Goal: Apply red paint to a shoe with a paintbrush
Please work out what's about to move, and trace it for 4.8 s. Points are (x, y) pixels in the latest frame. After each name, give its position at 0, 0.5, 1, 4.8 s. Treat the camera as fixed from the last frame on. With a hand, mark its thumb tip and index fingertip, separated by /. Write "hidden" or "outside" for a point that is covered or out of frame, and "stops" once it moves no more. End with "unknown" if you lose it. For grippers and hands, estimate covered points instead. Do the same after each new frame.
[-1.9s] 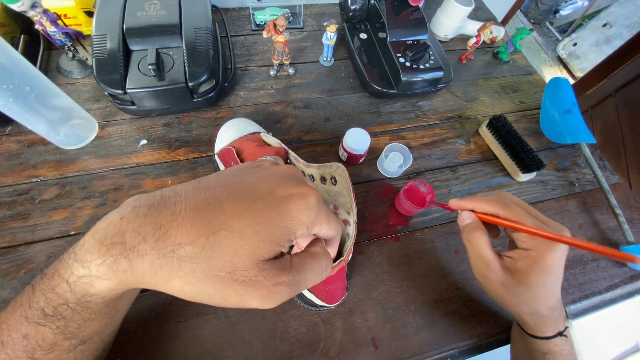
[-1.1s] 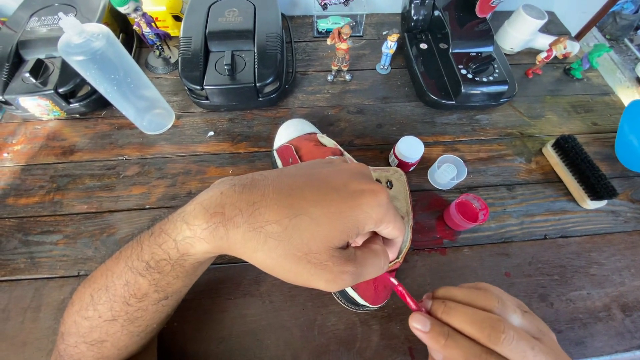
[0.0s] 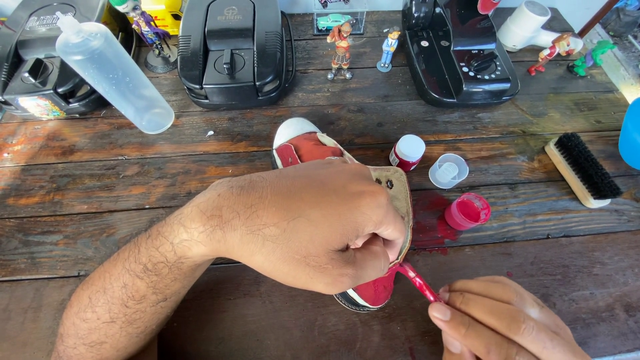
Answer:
red high-top sneaker: (376, 205) (376, 206) (376, 206) (357, 229)
orange-handled paintbrush: (424, 287) (413, 298) (404, 304) (635, 311)
right hand: (445, 320)/(433, 305) (431, 328)/(428, 320) (418, 323)/(410, 321) (537, 309)/(516, 297)

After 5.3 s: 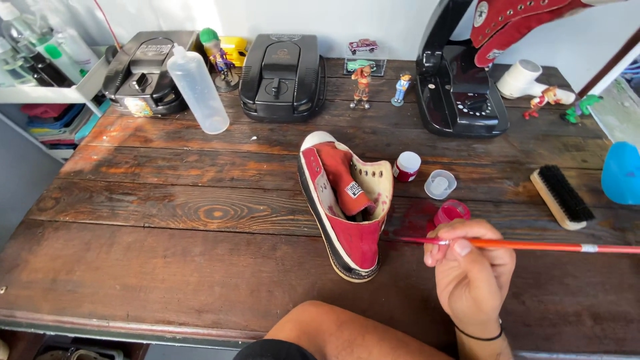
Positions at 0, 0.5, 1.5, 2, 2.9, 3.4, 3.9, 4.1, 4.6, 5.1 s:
red high-top sneaker: (345, 207) (345, 207) (200, 190) (336, 208) (343, 191) stops
orange-handled paintbrush: (530, 246) (546, 264) (533, 282) (560, 270) (575, 159) (541, 171) (532, 170) (532, 165) (533, 176) (548, 177)
right hand: (459, 245)/(442, 239) (495, 253)/(481, 243) (508, 281)/(497, 272) (524, 265)/(508, 251) (462, 188)/(457, 192) (446, 193)/(441, 194) (448, 195)/(442, 194) (447, 197)/(442, 196) (445, 197)/(439, 197) (472, 189)/(467, 193)

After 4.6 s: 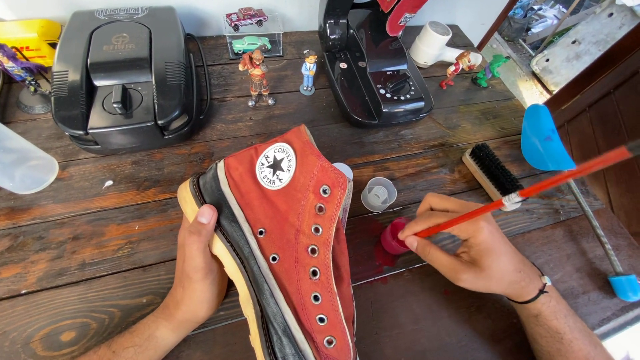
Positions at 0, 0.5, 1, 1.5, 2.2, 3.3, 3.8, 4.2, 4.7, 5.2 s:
orange-handled paintbrush: (515, 198) (534, 199) (527, 253) (360, 359) hidden (368, 359) outside (513, 258) (513, 205) (485, 339)
left hand: (207, 207)/(233, 179) (206, 206)/(240, 180) (206, 216)/(205, 201) (192, 219)/(203, 187) (191, 220)/(214, 191) (189, 223)/(216, 202) (192, 220)/(214, 199) (200, 214)/(209, 193) (204, 216)/(213, 194) (206, 215)/(209, 200)
right hand: (410, 234)/(402, 235) (441, 219)/(435, 224) (483, 260)/(464, 245) outside (385, 347)/outside (397, 358)/outside outside (449, 256)/(445, 255) (422, 234)/(426, 245) (439, 334)/(437, 314)

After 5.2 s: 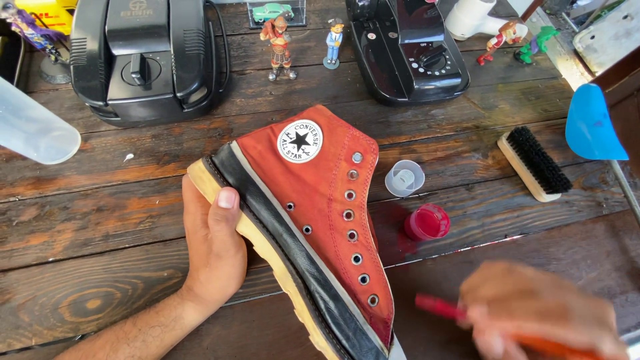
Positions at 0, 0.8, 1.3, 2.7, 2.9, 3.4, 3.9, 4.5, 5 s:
orange-handled paintbrush: (525, 340) (408, 326) (404, 341) (411, 321) (404, 332) (406, 324) (551, 208) (558, 222) (384, 339)
right hand: (470, 329)/(470, 309) (419, 334)/(423, 347) (431, 347)/(421, 358) (422, 344)/(419, 324) outside/(414, 338) (419, 349)/(418, 332) (446, 219)/(442, 223) (481, 224)/(481, 231) (406, 358)/(398, 342)

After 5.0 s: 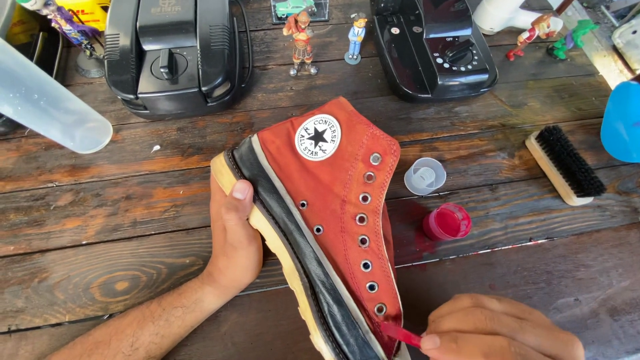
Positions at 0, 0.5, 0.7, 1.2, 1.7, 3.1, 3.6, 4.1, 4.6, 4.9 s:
orange-handled paintbrush: (405, 336) (402, 336) (415, 344) (411, 329) (420, 333) (428, 313) (426, 314) (411, 324) (414, 318) (416, 317)
left hand: (240, 182)/(253, 159) (239, 182)/(254, 157) (239, 183)/(253, 159) (243, 182)/(252, 161) (243, 188)/(243, 169) (243, 186)/(243, 174) (243, 186)/(244, 171) stops
right hand: (428, 356)/(418, 340) (420, 348)/(416, 339) (431, 354)/(425, 347) (433, 350)/(421, 346) (427, 343)/(433, 345) (445, 330)/(438, 322) (445, 329)/(436, 322) (428, 348)/(425, 329) (426, 335)/(427, 325) (436, 335)/(430, 328)

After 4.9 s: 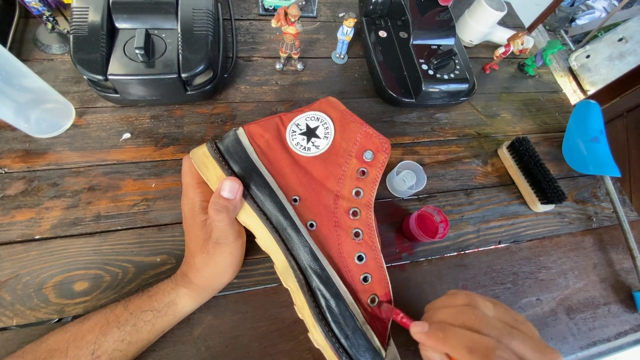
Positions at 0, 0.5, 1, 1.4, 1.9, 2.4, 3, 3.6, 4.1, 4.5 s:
red high-top sneaker: (313, 216) (290, 227) (293, 225) (293, 226) (301, 225) (298, 226) stops
orange-handled paintbrush: (401, 318) (553, 231) (568, 232) (569, 223) (544, 292) (355, 350) (351, 348) (354, 354) (356, 344) (353, 346)
left hand: (229, 179)/(230, 162) (209, 185)/(250, 161) (208, 183)/(241, 158) (208, 183)/(243, 161) (216, 180)/(259, 168) (209, 180)/(247, 160) stops
right hand: (420, 335)/(415, 328) (486, 234)/(481, 226) (459, 227)/(456, 224) (470, 221)/(468, 222) (523, 298)/(503, 273) outside/(356, 353) outside/(353, 349) (385, 354)/outside (371, 358)/(367, 353) outside/(357, 348)

